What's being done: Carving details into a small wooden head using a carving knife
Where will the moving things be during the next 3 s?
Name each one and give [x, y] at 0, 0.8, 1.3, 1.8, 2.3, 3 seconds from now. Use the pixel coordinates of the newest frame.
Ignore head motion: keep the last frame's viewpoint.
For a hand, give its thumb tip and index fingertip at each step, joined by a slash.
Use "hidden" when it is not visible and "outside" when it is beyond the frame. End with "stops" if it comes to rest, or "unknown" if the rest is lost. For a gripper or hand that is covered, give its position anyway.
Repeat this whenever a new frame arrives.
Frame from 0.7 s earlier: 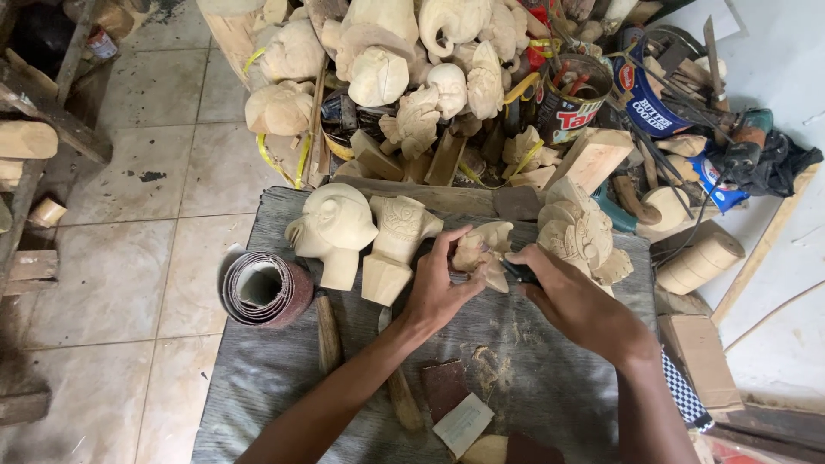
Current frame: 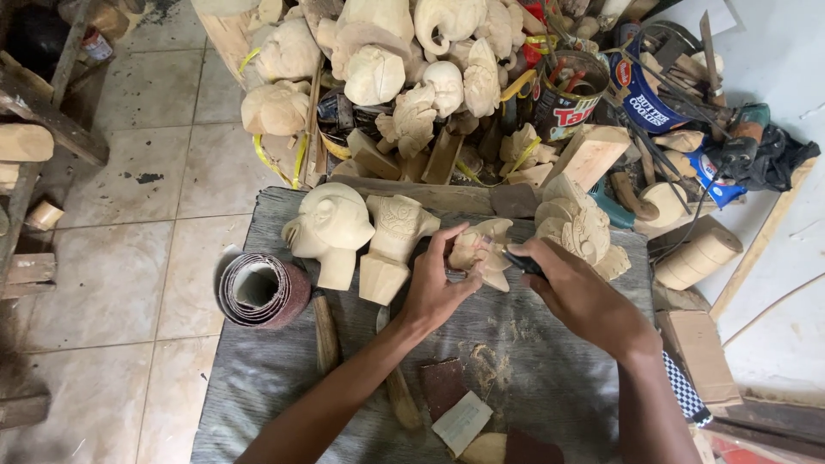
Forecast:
right hand: [521, 280]/[514, 269] [523, 279]/[519, 270] [522, 283]/[514, 272] [519, 280]/[512, 274] [514, 280]/[500, 269] [519, 278]/[501, 251]

